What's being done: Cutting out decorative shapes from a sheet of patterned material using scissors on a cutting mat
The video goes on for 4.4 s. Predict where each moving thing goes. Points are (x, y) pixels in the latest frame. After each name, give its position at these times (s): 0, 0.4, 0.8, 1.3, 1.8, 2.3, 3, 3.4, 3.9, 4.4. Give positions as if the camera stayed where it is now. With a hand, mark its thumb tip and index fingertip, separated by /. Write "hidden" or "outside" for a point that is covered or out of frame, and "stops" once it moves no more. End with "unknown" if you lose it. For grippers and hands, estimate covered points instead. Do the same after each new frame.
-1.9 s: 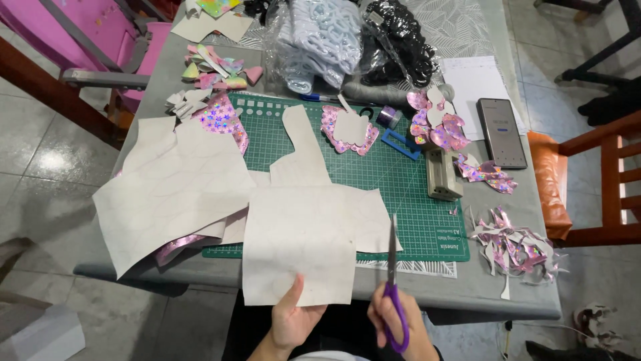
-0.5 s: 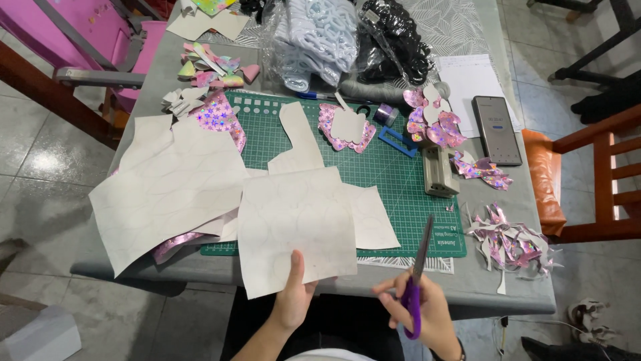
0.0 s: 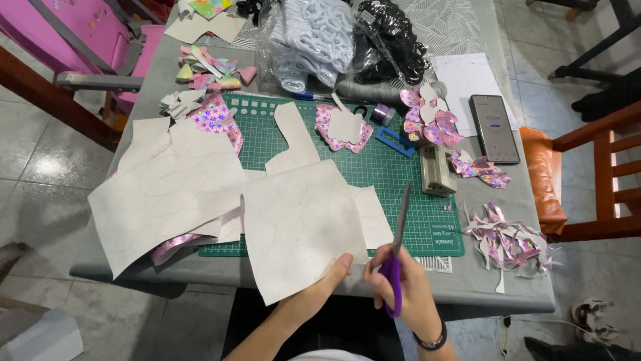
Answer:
purple-handled scissors: (394, 257) (368, 295) (366, 291) (368, 292) (369, 289) (369, 290) (375, 284) (378, 281) stops
white-backed sheet with traced outlines: (302, 229) (306, 231) (306, 235) (307, 237) (307, 237) (306, 234) (316, 245) (317, 249) stops
left hand: (348, 256)/(348, 264) (351, 251)/(352, 258) (353, 253)/(349, 245) (356, 254)/(349, 236) (357, 254)/(349, 235) (350, 252)/(341, 230) (367, 257)/(361, 269) (368, 257)/(349, 309) (370, 260)/(347, 315) (367, 263)/(354, 323)
right hand: (366, 274)/(376, 269) (361, 333)/(362, 321) (357, 327)/(362, 317) (359, 323)/(367, 318) (357, 319)/(368, 320) (357, 320)/(367, 319) (363, 312)/(350, 306) (369, 314)/(351, 318) (372, 315)/(355, 325) (373, 313)/(360, 320)

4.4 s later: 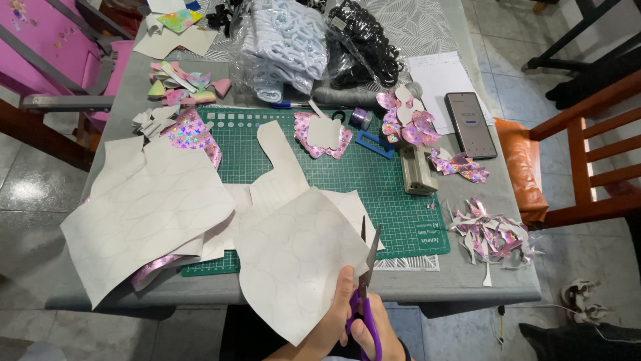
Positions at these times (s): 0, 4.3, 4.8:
purple-handled scissors: (363, 291) (379, 308) (385, 309)
right hand: (355, 324)/(345, 330) (388, 349)/(388, 334) (395, 352)/(399, 335)

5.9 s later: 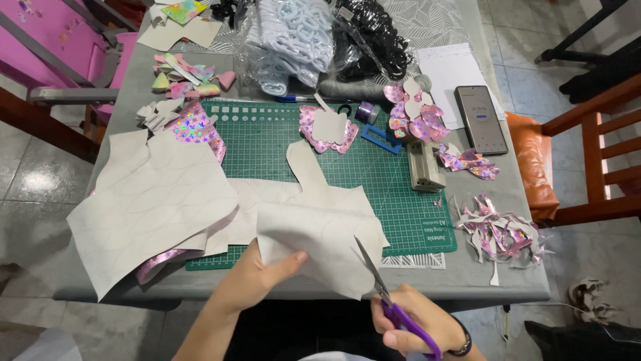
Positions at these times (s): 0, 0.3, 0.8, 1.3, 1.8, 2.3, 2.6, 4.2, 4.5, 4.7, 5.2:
purple-handled scissors: (387, 299) (383, 301) (387, 306) (386, 306) (387, 305) (391, 308) (400, 313) hidden hidden hidden (392, 267)
white-backed sheet with traced outlines: (320, 246) (325, 248) (328, 250) (327, 250) (327, 250) (329, 243) (329, 248) (335, 264) (335, 265) (333, 265) (327, 263)
left hand: (303, 259)/(306, 234) (323, 269)/(318, 246) (331, 275)/(317, 248) (332, 276)/(317, 245) (310, 299)/(324, 259) (318, 246)/(314, 224) (318, 250)/(315, 228) (335, 284)/(316, 257) (335, 285)/(315, 258) (333, 283)/(315, 259) (327, 282)/(309, 255)
right hand: (381, 338)/(391, 333) (366, 327)/(376, 328) (365, 324)/(370, 319) (362, 323)/(374, 324) (368, 325)/(378, 328) (371, 326)/(385, 328) (378, 334)/(385, 327) unknown

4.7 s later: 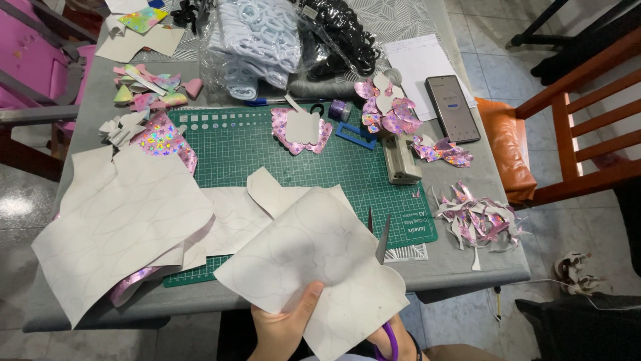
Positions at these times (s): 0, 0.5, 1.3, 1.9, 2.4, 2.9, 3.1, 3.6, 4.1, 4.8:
purple-handled scissors: hidden (378, 263) (375, 280) (380, 302) (380, 303) (381, 305) stops
white-backed sheet with traced outlines: (317, 269) (310, 267) (304, 268) (302, 267) (301, 269) (298, 272) (300, 273) (303, 275) (303, 278) (305, 280)
left hand: (317, 287)/(298, 264) (311, 287)/(292, 261) (302, 290)/(290, 268) (297, 290)/(290, 263) (294, 293)/(288, 267) stops

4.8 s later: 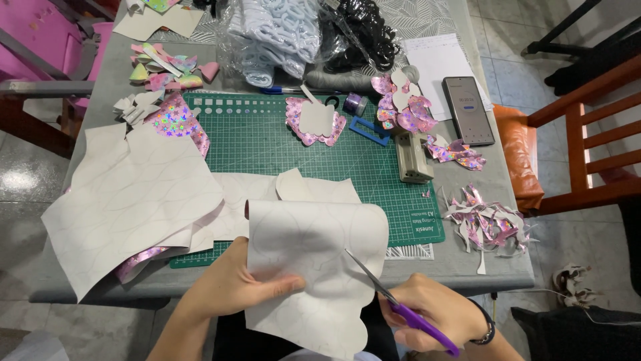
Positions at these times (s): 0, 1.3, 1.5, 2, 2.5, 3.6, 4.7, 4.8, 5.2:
purple-handled scissors: (393, 301) (382, 300) (382, 300) (380, 294) (381, 289) (382, 294) (377, 292) stops
white-backed sheet with traced outlines: (314, 270) (319, 268) (319, 268) (311, 265) (302, 250) (308, 255) (314, 259) stops
left hand: (300, 283)/(306, 253) (313, 286)/(308, 252) (312, 286)/(310, 248) (298, 273)/(303, 249) (289, 253)/(295, 229) (297, 257)/(319, 218) (306, 262)/(324, 227) (307, 262)/(324, 227) (306, 262)/(329, 221)
right hand: (396, 338)/(404, 325) (363, 324)/(373, 316) (362, 322)/(386, 319) (375, 332)/(385, 321) (389, 329)/(397, 312) (383, 335)/(400, 318) stops

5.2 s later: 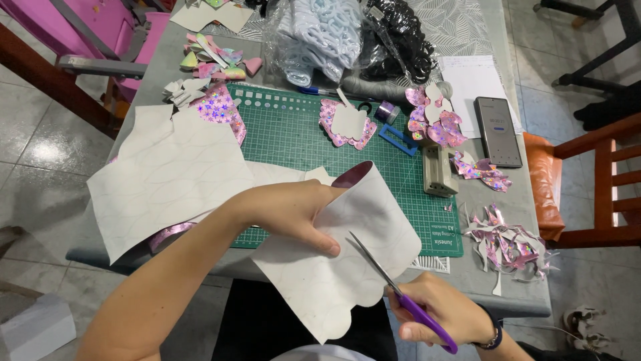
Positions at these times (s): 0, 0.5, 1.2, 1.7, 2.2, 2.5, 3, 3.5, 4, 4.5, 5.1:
purple-handled scissors: (398, 292) (383, 274) (342, 267) (357, 274) (369, 264) (367, 261) (368, 264) (369, 267) (365, 260) stops
white-backed sheet with traced outlines: (340, 252) (337, 223) (324, 181) (323, 173) (353, 182) (358, 181) (361, 185) (359, 186) (355, 181) (354, 184) (355, 190)
left hand: (333, 253)/(357, 218) (232, 185)/(318, 170) (330, 213)/(314, 184) (331, 208)/(316, 176) (343, 221)/(332, 187) (342, 221)/(332, 210) (342, 224)/(323, 232) (345, 226)/(328, 232) (350, 221)/(343, 196) (350, 226)/(341, 202) (348, 229)/(347, 212)
right hand: (402, 335)/(413, 321) (364, 302)/(371, 301) (323, 293)/(326, 290) (349, 309)/(355, 313) (381, 304)/(367, 295) (372, 301)/(374, 293) (368, 306)/(376, 293) (364, 305)/(375, 297) (359, 299)/(355, 291) stops

